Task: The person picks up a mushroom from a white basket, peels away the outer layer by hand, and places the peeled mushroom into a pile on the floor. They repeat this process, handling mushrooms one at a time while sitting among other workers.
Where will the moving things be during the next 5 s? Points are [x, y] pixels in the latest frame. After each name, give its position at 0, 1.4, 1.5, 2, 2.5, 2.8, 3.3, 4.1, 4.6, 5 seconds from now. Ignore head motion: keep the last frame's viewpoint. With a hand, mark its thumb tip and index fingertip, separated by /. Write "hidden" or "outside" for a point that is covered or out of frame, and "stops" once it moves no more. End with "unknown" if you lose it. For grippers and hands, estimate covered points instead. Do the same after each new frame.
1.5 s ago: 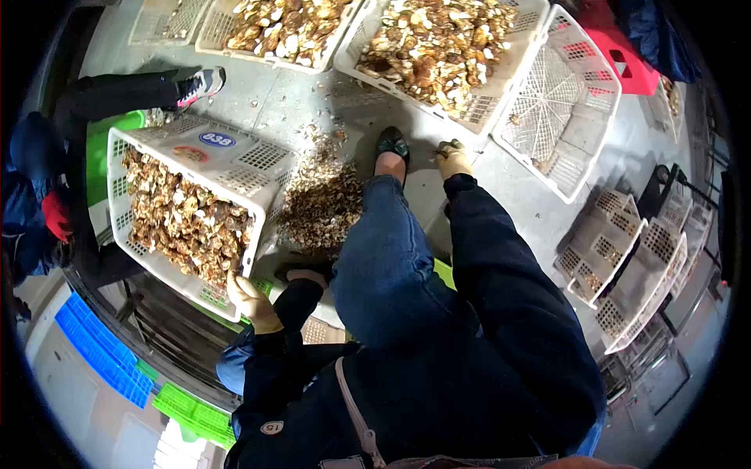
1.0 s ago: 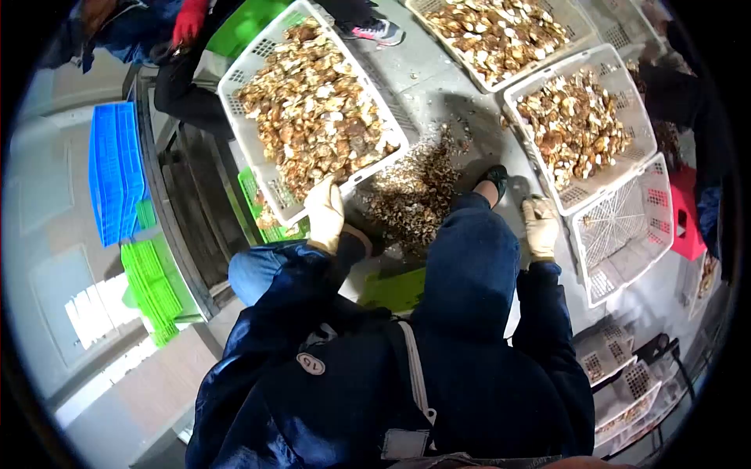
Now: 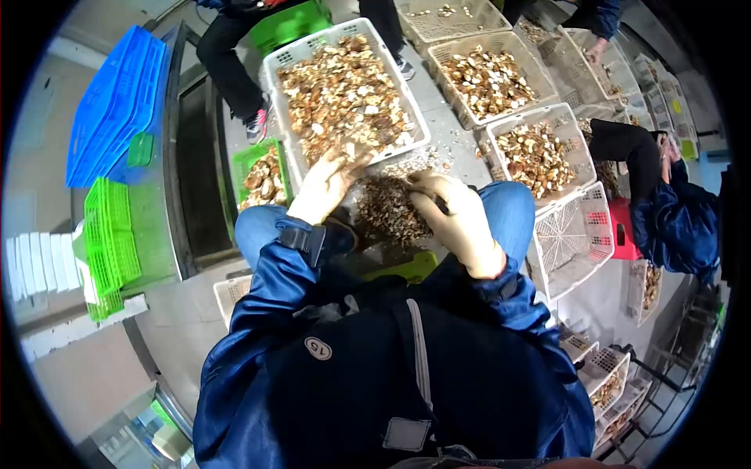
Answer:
brown mushroom: [351, 156] [391, 156] [403, 147] hidden hidden hidden hidden hidden hidden hidden
brown-capped mushroom: hidden hidden hidden hidden [382, 114] [374, 121] [366, 125] [391, 125] [348, 138] [354, 140]
left hand: [339, 161]/[351, 144] [404, 160]/[400, 151] [418, 147]/[415, 145] [413, 114]/[410, 106] [395, 121]/[373, 117] [384, 130]/[368, 120] [359, 119]/[367, 113] [402, 140]/[386, 94] [353, 147]/[337, 114] [350, 143]/[357, 131]
right hand: [416, 201]/[417, 189] [435, 185]/[436, 188] [434, 192]/[436, 197] [414, 212]/[416, 212] [408, 213]/[410, 212] [410, 207]/[412, 207] [412, 188]/[411, 188] [411, 143]/[407, 141] [394, 140]/[395, 143] [400, 153]/[398, 152]

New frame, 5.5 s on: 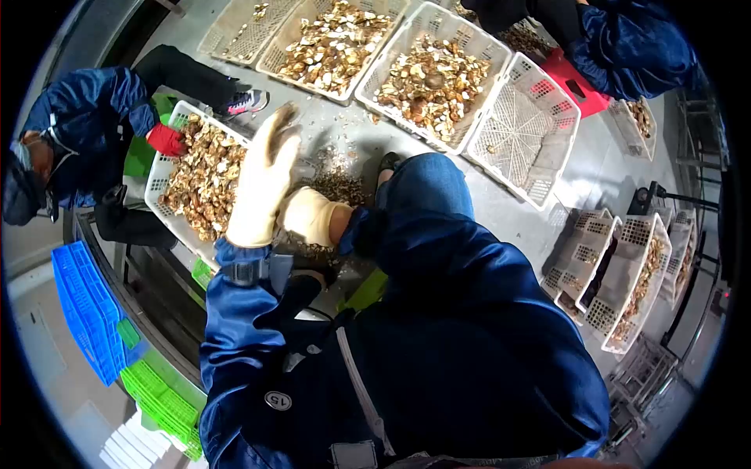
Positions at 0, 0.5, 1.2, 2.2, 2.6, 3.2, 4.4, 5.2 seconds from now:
small paring knife: hidden hidden hidden hidden [284, 286] [297, 311] [303, 298] [299, 297]
brown mushroom with pale stem: hidden [242, 259] [239, 259] [238, 264] [273, 300] [285, 303] [288, 306] [294, 297]
left hand: [297, 138]/[286, 111] [222, 247]/[233, 241] [250, 258]/[249, 257] [243, 268]/[241, 261] [286, 311]/[271, 287] [303, 302]/[281, 285] [300, 312]/[293, 295] [306, 295]/[311, 288]
right hand: [292, 225]/[294, 221] [252, 236]/[258, 232] [256, 211]/[262, 205] [259, 242]/[252, 241] [283, 280]/[281, 281] [300, 317]/[302, 307] [305, 308]/[316, 299] [302, 309]/[308, 297]

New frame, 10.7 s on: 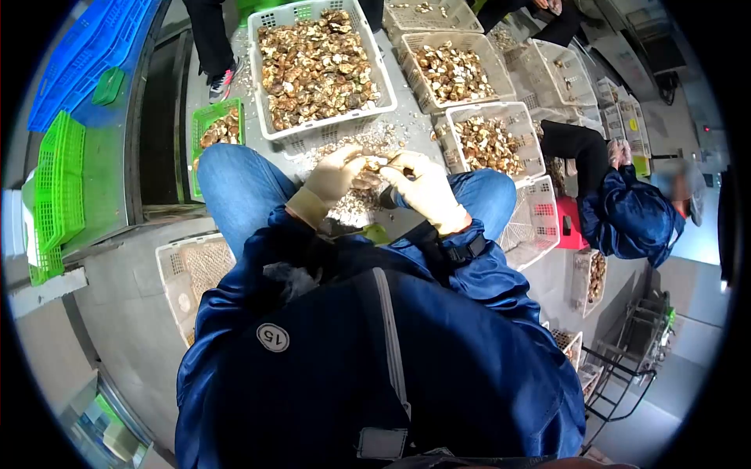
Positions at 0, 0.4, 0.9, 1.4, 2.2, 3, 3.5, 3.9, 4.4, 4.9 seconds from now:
small paring knife: [385, 163] [376, 161] [383, 156] [380, 162] hidden [365, 174] [356, 169] [348, 176] [373, 118] [390, 129]
brown mushroom with pale stem: [367, 163] [358, 160] [362, 166] [360, 165] [350, 160] hidden hidden hidden hidden hidden
long brown mushroom: hidden hidden hidden hidden hidden hidden hidden [343, 88] [344, 116] [353, 137]
left hand: [357, 162]/[365, 151] [353, 162]/[359, 149] [349, 158]/[360, 152] [351, 159]/[356, 157] [354, 160]/[361, 159] [331, 92]/[331, 89] [347, 82]/[346, 83] [345, 88]/[343, 81] [345, 126]/[343, 108] [347, 153]/[353, 131]
right hand: [388, 173]/[393, 172] [375, 169]/[384, 174] [381, 162]/[387, 165] [380, 170]/[391, 178] [398, 162]/[405, 167] [367, 177]/[373, 181] [368, 176]/[371, 175] [364, 178]/[366, 178] [374, 127]/[376, 123] [392, 137]/[395, 128]

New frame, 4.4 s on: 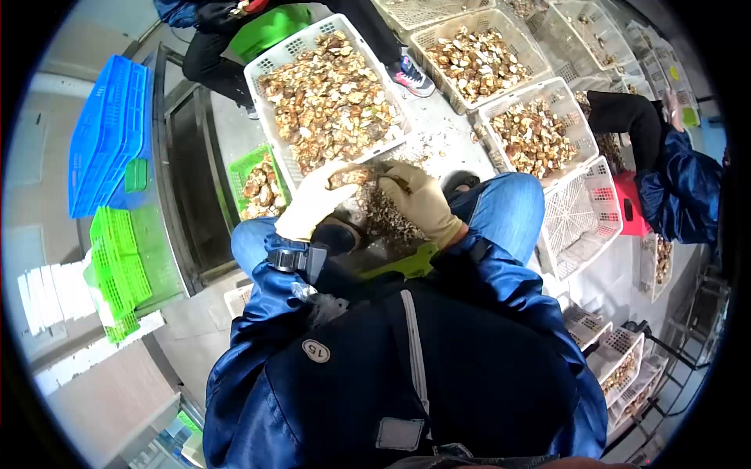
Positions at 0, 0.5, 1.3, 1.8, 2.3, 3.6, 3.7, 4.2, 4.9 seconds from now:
small paring knife: [380, 174] [388, 201] [395, 209] [388, 218] [391, 213] [394, 220] [394, 221] [396, 213] [394, 186]
long brown mushroom: [351, 177] [356, 213] [368, 213] [361, 220] [371, 222] [367, 218] [365, 218] [371, 217] [376, 212]
left hand: [354, 188]/[350, 165] [357, 225]/[359, 199] [374, 219]/[375, 199] [371, 227]/[372, 206] [376, 229]/[376, 208] [377, 225]/[370, 206] [378, 223]/[367, 206] [369, 215]/[375, 199] [370, 189]/[373, 196]
right hand: [382, 186]/[386, 175] [392, 209]/[393, 198] [399, 221]/[400, 205] [389, 231]/[390, 214] [395, 225]/[400, 215] [400, 222]/[396, 222] [398, 222]/[395, 222] [399, 221]/[391, 216] [396, 200]/[396, 197]

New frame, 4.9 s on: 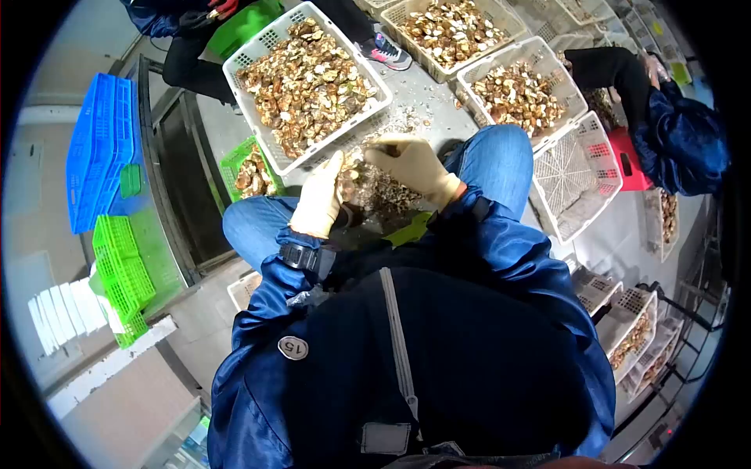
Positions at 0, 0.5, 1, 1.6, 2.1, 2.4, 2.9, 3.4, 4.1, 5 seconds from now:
small paring knife: [365, 147] [384, 149] [377, 154] [396, 147] [387, 155] [371, 174] [368, 174] [372, 173] [376, 162] [378, 158]
long brown mushroom: [350, 174] [375, 170] [368, 174] [369, 152] hidden hidden hidden hidden hidden hidden
brown and white mushroom: hidden hidden hidden hidden hidden hidden [288, 101] [281, 121] [320, 98] [347, 147]
left hand: [341, 152]/[346, 159] [367, 155]/[370, 149] [367, 170]/[361, 148] [352, 138]/[368, 132] [418, 70]/[420, 56] [282, 133]/[282, 127] [297, 109]/[287, 100] [287, 118]/[277, 112] [319, 114]/[322, 90] [334, 153]/[348, 140]
right hand: [368, 159]/[369, 158] [386, 155]/[390, 153] [381, 161]/[379, 155] [399, 150]/[412, 164] [387, 164]/[393, 164] [377, 176]/[383, 175] [373, 175]/[378, 172] [377, 175]/[382, 173] [379, 163]/[380, 160] [390, 159]/[379, 153]

